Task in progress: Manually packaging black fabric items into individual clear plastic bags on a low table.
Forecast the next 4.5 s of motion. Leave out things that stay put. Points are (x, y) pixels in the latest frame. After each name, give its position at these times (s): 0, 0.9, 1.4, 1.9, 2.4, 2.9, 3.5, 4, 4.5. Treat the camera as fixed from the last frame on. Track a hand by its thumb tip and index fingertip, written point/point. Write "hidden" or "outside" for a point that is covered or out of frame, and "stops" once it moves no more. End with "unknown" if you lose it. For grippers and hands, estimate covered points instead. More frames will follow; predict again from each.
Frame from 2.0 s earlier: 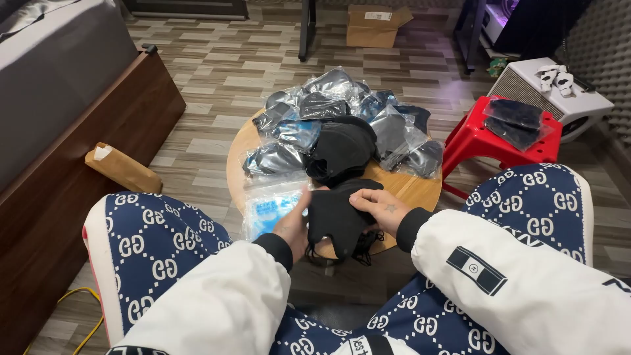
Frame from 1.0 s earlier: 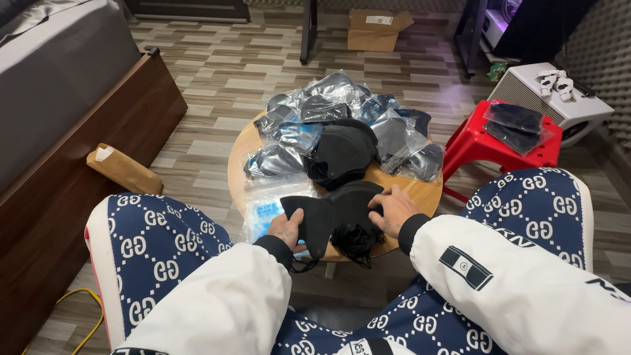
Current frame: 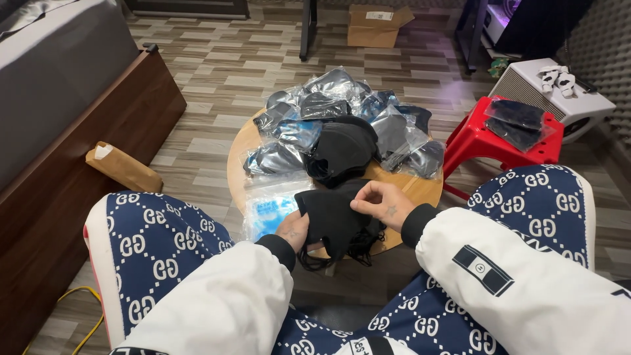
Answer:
stack of black fabric masks: (324, 223) (331, 213) (336, 219) (308, 217) (310, 218) (312, 217) (306, 213) (321, 224) (328, 225)
black fabric mask: hidden hidden hidden (355, 201) (355, 201) (361, 204) (336, 214) (326, 219) (330, 223)
left hand: (323, 202)/(319, 209) (296, 180)/(312, 177) (315, 183)/(327, 185) (304, 201)/(293, 211) (305, 203)/(294, 213) (306, 204)/(294, 214) (308, 201)/(298, 210) (317, 207)/(313, 213) (321, 198)/(315, 216)
right hand: (353, 206)/(358, 203) (352, 197)/(348, 207) (348, 198)/(345, 208) (368, 210)/(366, 209) (370, 216)/(367, 210) (386, 198)/(390, 194) (360, 203)/(359, 197) (352, 211)/(355, 209) (350, 206)/(349, 208)

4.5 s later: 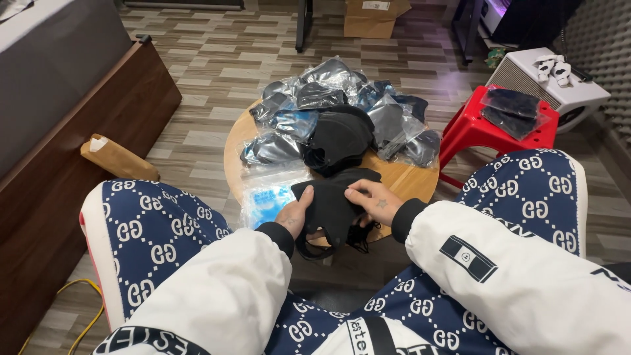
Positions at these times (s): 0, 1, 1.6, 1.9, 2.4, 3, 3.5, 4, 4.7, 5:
stack of black fabric masks: (326, 210) (328, 209) (314, 206) (314, 207) (314, 208) (298, 197) (319, 210) (331, 210) (334, 205) (310, 204)
black fabric mask: hidden hidden (353, 188) (353, 188) (357, 192) (364, 191) (328, 202) (331, 208) hidden hidden
left hand: (320, 182)/(314, 202) (314, 190)/(309, 198) (309, 190)/(299, 201) (314, 191)/(302, 201) (310, 191)/(299, 202) (290, 183)/(282, 195) (318, 187)/(317, 192) (315, 176)/(312, 193) (341, 184)/(330, 192) (302, 190)/(294, 199)
right hand: (349, 192)/(348, 194) (344, 187)/(342, 194) (366, 203)/(363, 196) (366, 205)/(363, 194) (381, 186)/(384, 179) (390, 173)/(390, 168) (353, 190)/(357, 187) (350, 191)/(349, 195) (348, 179)/(344, 186) (357, 195)/(354, 195)

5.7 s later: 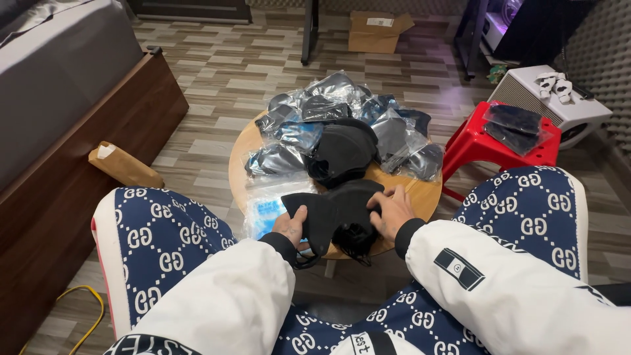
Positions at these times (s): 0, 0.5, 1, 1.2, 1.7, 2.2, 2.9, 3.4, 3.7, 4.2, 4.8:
stack of black fabric masks: (314, 218) (311, 213) (322, 222) (326, 222) (334, 222) (337, 213) (322, 219) (317, 220) (318, 220) (318, 220) (302, 215)
black fabric mask: (355, 201) (361, 198) (330, 215) (332, 216) (334, 220) hidden hidden hidden hidden hidden hidden
left hand: (306, 202)/(296, 211) (302, 198)/(293, 208) (314, 203)/(310, 205) (316, 206)/(312, 205) (321, 189)/(320, 208) (305, 179)/(317, 176) (320, 206)/(309, 216) (316, 202)/(306, 213) (318, 204)/(306, 214) (320, 204)/(307, 214) (295, 201)/(285, 210)
right hand: (372, 214)/(372, 207) (389, 183)/(386, 179) (357, 207)/(356, 200) (359, 204)/(362, 203) (355, 204)/(358, 201) (356, 197)/(353, 207) (356, 205)/(355, 207) (367, 220)/(366, 212) (369, 219)/(365, 211) (385, 199)/(386, 191) (392, 185)/(393, 181)

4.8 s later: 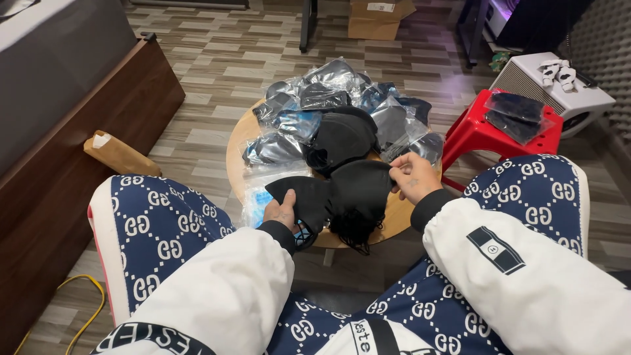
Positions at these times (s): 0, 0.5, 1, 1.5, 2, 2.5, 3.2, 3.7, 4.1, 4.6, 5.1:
stack of black fabric masks: (302, 201) (322, 210) (330, 210) (332, 203) (334, 204) (315, 207) (317, 207) (311, 205) (305, 204) (325, 213) (332, 212)
black fabric mask: (360, 187) (328, 202) (330, 209) hidden hidden hidden hidden hidden hidden hidden hidden
black fabric mask: hidden hidden hidden hidden hidden (354, 190) (354, 190) (358, 192) (338, 204) (332, 207) (333, 210)
left hand: (295, 187)/(285, 196) (322, 191)/(317, 196) (317, 178)/(310, 198) (300, 165)/(317, 161) (306, 172)/(320, 179) (316, 191)/(305, 200) (320, 190)/(305, 199) (309, 189)/(295, 197) (313, 186)/(298, 194) (318, 195)/(312, 194) (322, 180)/(317, 196)
right hand: (393, 171)/(394, 167) (358, 187)/(362, 185) (358, 192)/(356, 197) (354, 186)/(353, 197) (351, 185)/(350, 195) (363, 201)/(364, 199) (370, 204)/(373, 196) (384, 178)/(380, 173) (368, 189)/(365, 184) (356, 196)/(361, 196) (354, 194)/(359, 190)

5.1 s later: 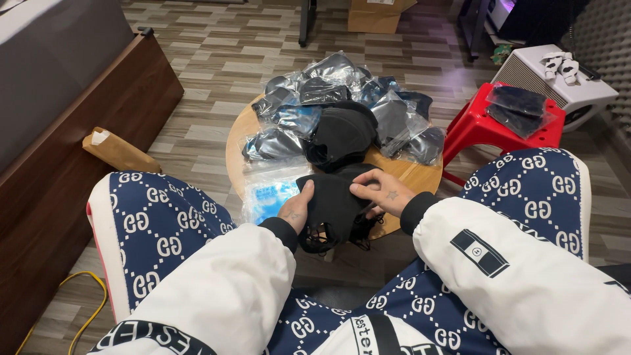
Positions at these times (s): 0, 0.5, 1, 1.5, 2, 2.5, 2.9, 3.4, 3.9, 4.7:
stack of black fabric masks: (331, 206) (330, 196) (335, 197) (312, 204) (315, 204) (314, 202) (300, 195) (323, 206) (332, 204) (334, 195)
black fabric mask: hidden hidden hidden (353, 183) (353, 183) (356, 186) (356, 189) (330, 200) (333, 202) hidden
left hand: (320, 174)/(316, 190) (299, 161)/(314, 155) (298, 160)/(319, 163) (308, 193)/(296, 199) (317, 191)/(302, 198) (311, 189)/(297, 196) (291, 186)/(281, 193) (316, 192)/(314, 191) (322, 173)/(315, 190) (305, 162)/(314, 178)
right hand: (354, 188)/(359, 184) (351, 179)/(349, 189) (353, 175)/(350, 185) (361, 194)/(364, 193) (365, 202)/(365, 193) (374, 180)/(377, 180) (382, 171)/(378, 169) (357, 187)/(362, 187) (355, 188)/(359, 181) (352, 179)/(351, 187)

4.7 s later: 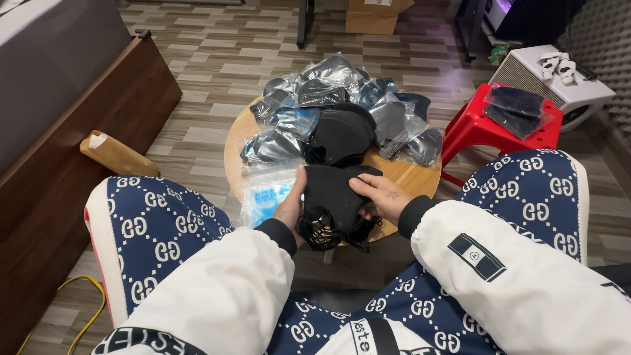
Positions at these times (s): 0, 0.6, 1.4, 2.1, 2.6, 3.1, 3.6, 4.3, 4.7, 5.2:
stack of black fabric masks: (332, 198) (313, 201) (318, 202) (302, 197) (321, 207) (330, 205) (330, 199) (330, 208) (312, 204) (315, 205)
black fabric mask: hidden (352, 184) (352, 184) (361, 179) (326, 200) (330, 203) hidden hidden hidden hidden
left hand: (303, 166)/(312, 181) (310, 188)/(299, 197) (311, 190)/(300, 197) (290, 188)/(279, 196) (311, 187)/(305, 191) (321, 175)/(316, 189) (302, 166)/(311, 166) (330, 190)/(318, 199) (305, 189)/(294, 199) (308, 191)/(297, 201)
right hand: (351, 181)/(349, 190) (359, 200)/(360, 195) (370, 190)/(375, 188) (390, 164)/(389, 162) (356, 191)/(358, 188) (357, 192)/(356, 188) (352, 185)/(351, 191) (349, 187)/(346, 193) (358, 196)/(361, 193) (359, 208)/(357, 197)

